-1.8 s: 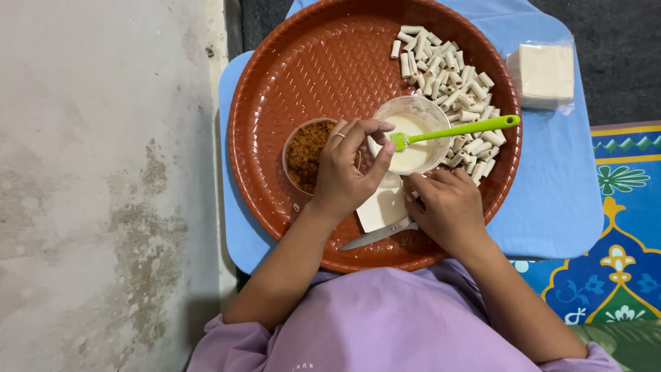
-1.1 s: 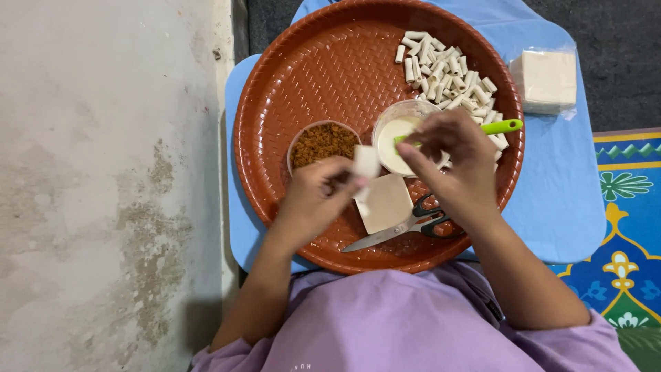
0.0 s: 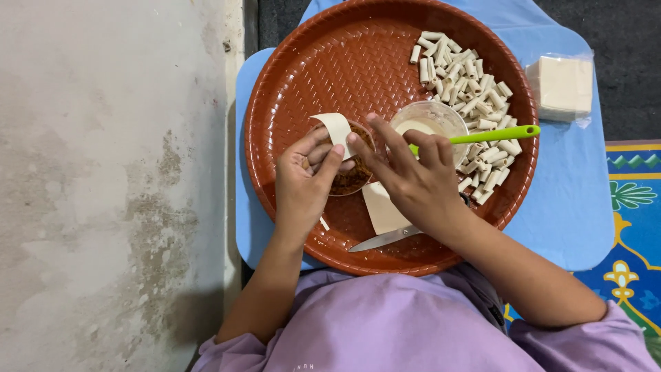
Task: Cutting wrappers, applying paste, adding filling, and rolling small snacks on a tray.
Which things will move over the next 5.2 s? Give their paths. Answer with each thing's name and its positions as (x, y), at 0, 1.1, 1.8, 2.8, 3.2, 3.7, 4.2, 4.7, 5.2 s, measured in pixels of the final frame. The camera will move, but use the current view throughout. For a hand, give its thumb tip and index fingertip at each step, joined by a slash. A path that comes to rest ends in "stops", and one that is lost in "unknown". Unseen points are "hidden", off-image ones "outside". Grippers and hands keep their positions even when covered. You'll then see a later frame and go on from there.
small white pastry wrapper strip: (337, 131) (369, 138) (407, 143) (361, 127) (308, 124) (303, 129) (304, 129) (306, 129) (332, 134)
left hand: (338, 149)/(337, 128) (363, 156)/(364, 134) (398, 165)/(401, 147) (357, 139)/(352, 127) (308, 139)/(299, 124) (303, 142)/(297, 134) (304, 142)/(299, 136) (303, 139)/(301, 134) (331, 146)/(326, 134)
right hand: (391, 145)/(353, 135) (435, 147)/(382, 136) (415, 136)/(433, 95) (476, 136)/(538, 105) (446, 126)/(485, 99) (338, 168)/(346, 158) (334, 160)/(337, 164) (340, 156)/(354, 160) (353, 135)/(352, 139)

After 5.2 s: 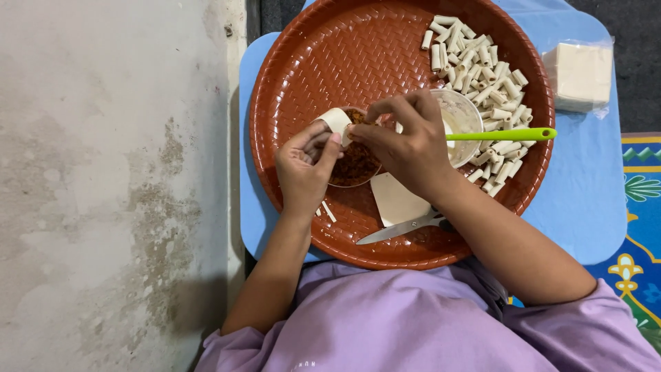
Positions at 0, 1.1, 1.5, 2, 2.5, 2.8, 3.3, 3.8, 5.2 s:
left hand: (336, 137)/(330, 125) (328, 133)/(314, 118) (327, 133)/(314, 119) (342, 140)/(330, 124) (339, 139)/(328, 124) (340, 139)/(330, 125) (351, 145)/(341, 128) (343, 142)/(335, 123) (346, 144)/(337, 122)
right hand: (358, 125)/(358, 130) (365, 149)/(370, 142) (354, 153)/(359, 150) (367, 130)/(367, 132) (360, 128)/(361, 139) (365, 131)/(358, 125) (370, 120)/(350, 132) (362, 138)/(356, 134) (363, 142)/(350, 133)

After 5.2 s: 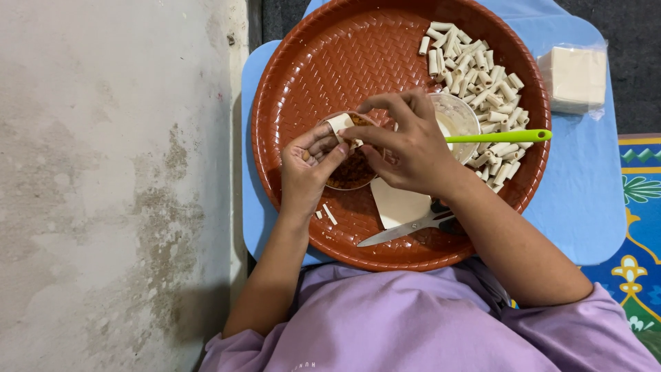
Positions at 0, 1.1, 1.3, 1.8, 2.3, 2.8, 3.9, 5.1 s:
left hand: (346, 146)/(337, 124) (344, 146)/(336, 128) (344, 146)/(337, 129) (349, 148)/(341, 132) (348, 145)/(339, 130) (342, 143)/(337, 130) (347, 146)/(342, 137) (341, 141)/(343, 144)
right hand: (363, 143)/(350, 134) (359, 135)/(360, 141) (361, 135)/(361, 141) (361, 139)/(363, 138) (360, 131)/(365, 140) (362, 129)/(372, 147) (363, 132)/(365, 138) (364, 130)/(366, 143)

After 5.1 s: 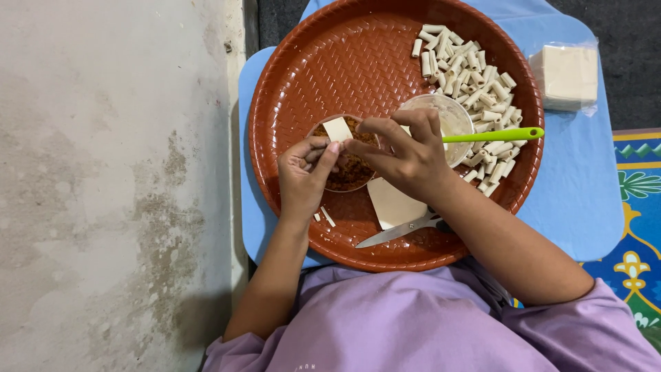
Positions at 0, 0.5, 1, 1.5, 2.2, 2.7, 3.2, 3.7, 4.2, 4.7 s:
small white pastry wrapper strip: (338, 131) (337, 132) (343, 136) (342, 134) (343, 136) (345, 137) (323, 130) (338, 132) stops
left hand: (336, 144)/(338, 147) (335, 144)/(340, 147) (339, 147)/(343, 152) (339, 146)/(342, 150) (342, 146)/(342, 146) (344, 149)/(344, 149) (319, 138)/(326, 139) (339, 143)/(340, 146) stops
right hand: (358, 132)/(360, 145) (350, 134)/(353, 142) (351, 140)/(357, 143) (352, 140)/(356, 144) (351, 143)/(350, 137) (349, 139)/(355, 138) (351, 145)/(362, 146) (347, 146)/(347, 137) (346, 143)/(354, 142) (348, 141)/(348, 142)

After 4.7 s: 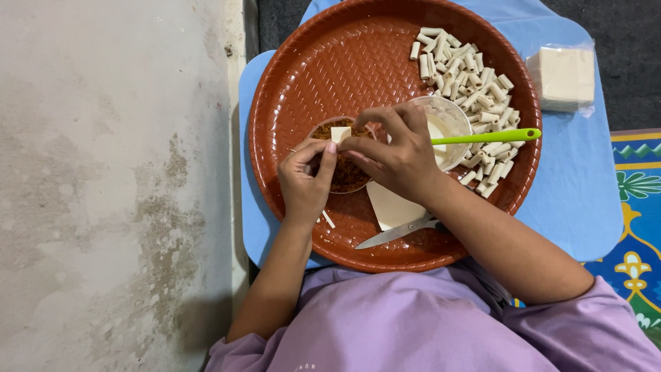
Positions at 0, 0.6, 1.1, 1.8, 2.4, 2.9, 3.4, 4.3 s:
small white pastry wrapper strip: (341, 136) (324, 133) (321, 130) (329, 134) (405, 132) (396, 125) (397, 128) (410, 133)
green silicone brush: (476, 137) (476, 137) (476, 137) (476, 137) (476, 137) (476, 137) (465, 138) (524, 146)
left hand: (335, 143)/(342, 149) (313, 140)/(323, 143) (310, 137)/(317, 136) (317, 139)/(322, 141) (398, 136)/(396, 129) (389, 137)/(386, 124) (392, 132)/(392, 122) (406, 141)/(404, 134)
right hand: (347, 142)/(347, 143) (353, 138)/(365, 145) (353, 145)/(354, 150) (368, 136)/(349, 143) (403, 142)/(417, 103) (504, 136)/(589, 102) (465, 147)/(456, 143) (572, 162)/(565, 153)

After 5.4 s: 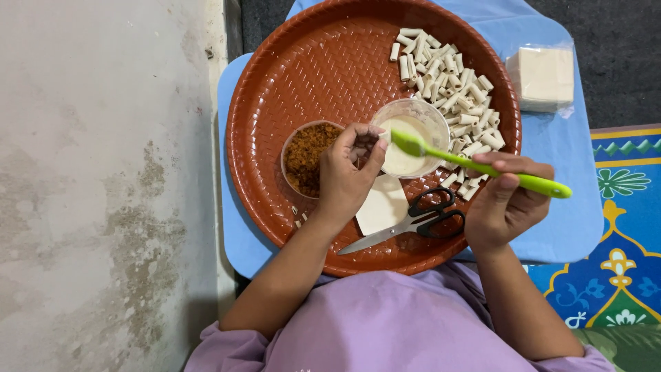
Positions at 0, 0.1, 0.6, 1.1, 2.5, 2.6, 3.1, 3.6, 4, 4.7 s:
small white pastry wrapper strip: (386, 135) (386, 135) (387, 133) (385, 140) (398, 149) stops
green silicone brush: (475, 165) (477, 167) (485, 163) (467, 144) (459, 141) stops
left hand: (384, 145)/(381, 137) (383, 145)/(380, 135) (382, 145)/(379, 136) (389, 148)/(387, 136) (386, 150)/(371, 138) (388, 152)/(372, 139) (393, 153)/(370, 143) (387, 155)/(370, 145) (394, 159)/(373, 145) (392, 150)/(389, 148)
right hand: (509, 176)/(506, 167) (512, 172)/(508, 166) (525, 182)/(523, 168) (485, 135)/(500, 129) (404, 151)/(403, 156) (406, 152)/(403, 158) (409, 150)/(406, 160) (407, 153)/(409, 156) (411, 150)/(409, 151) (404, 155)/(405, 147)

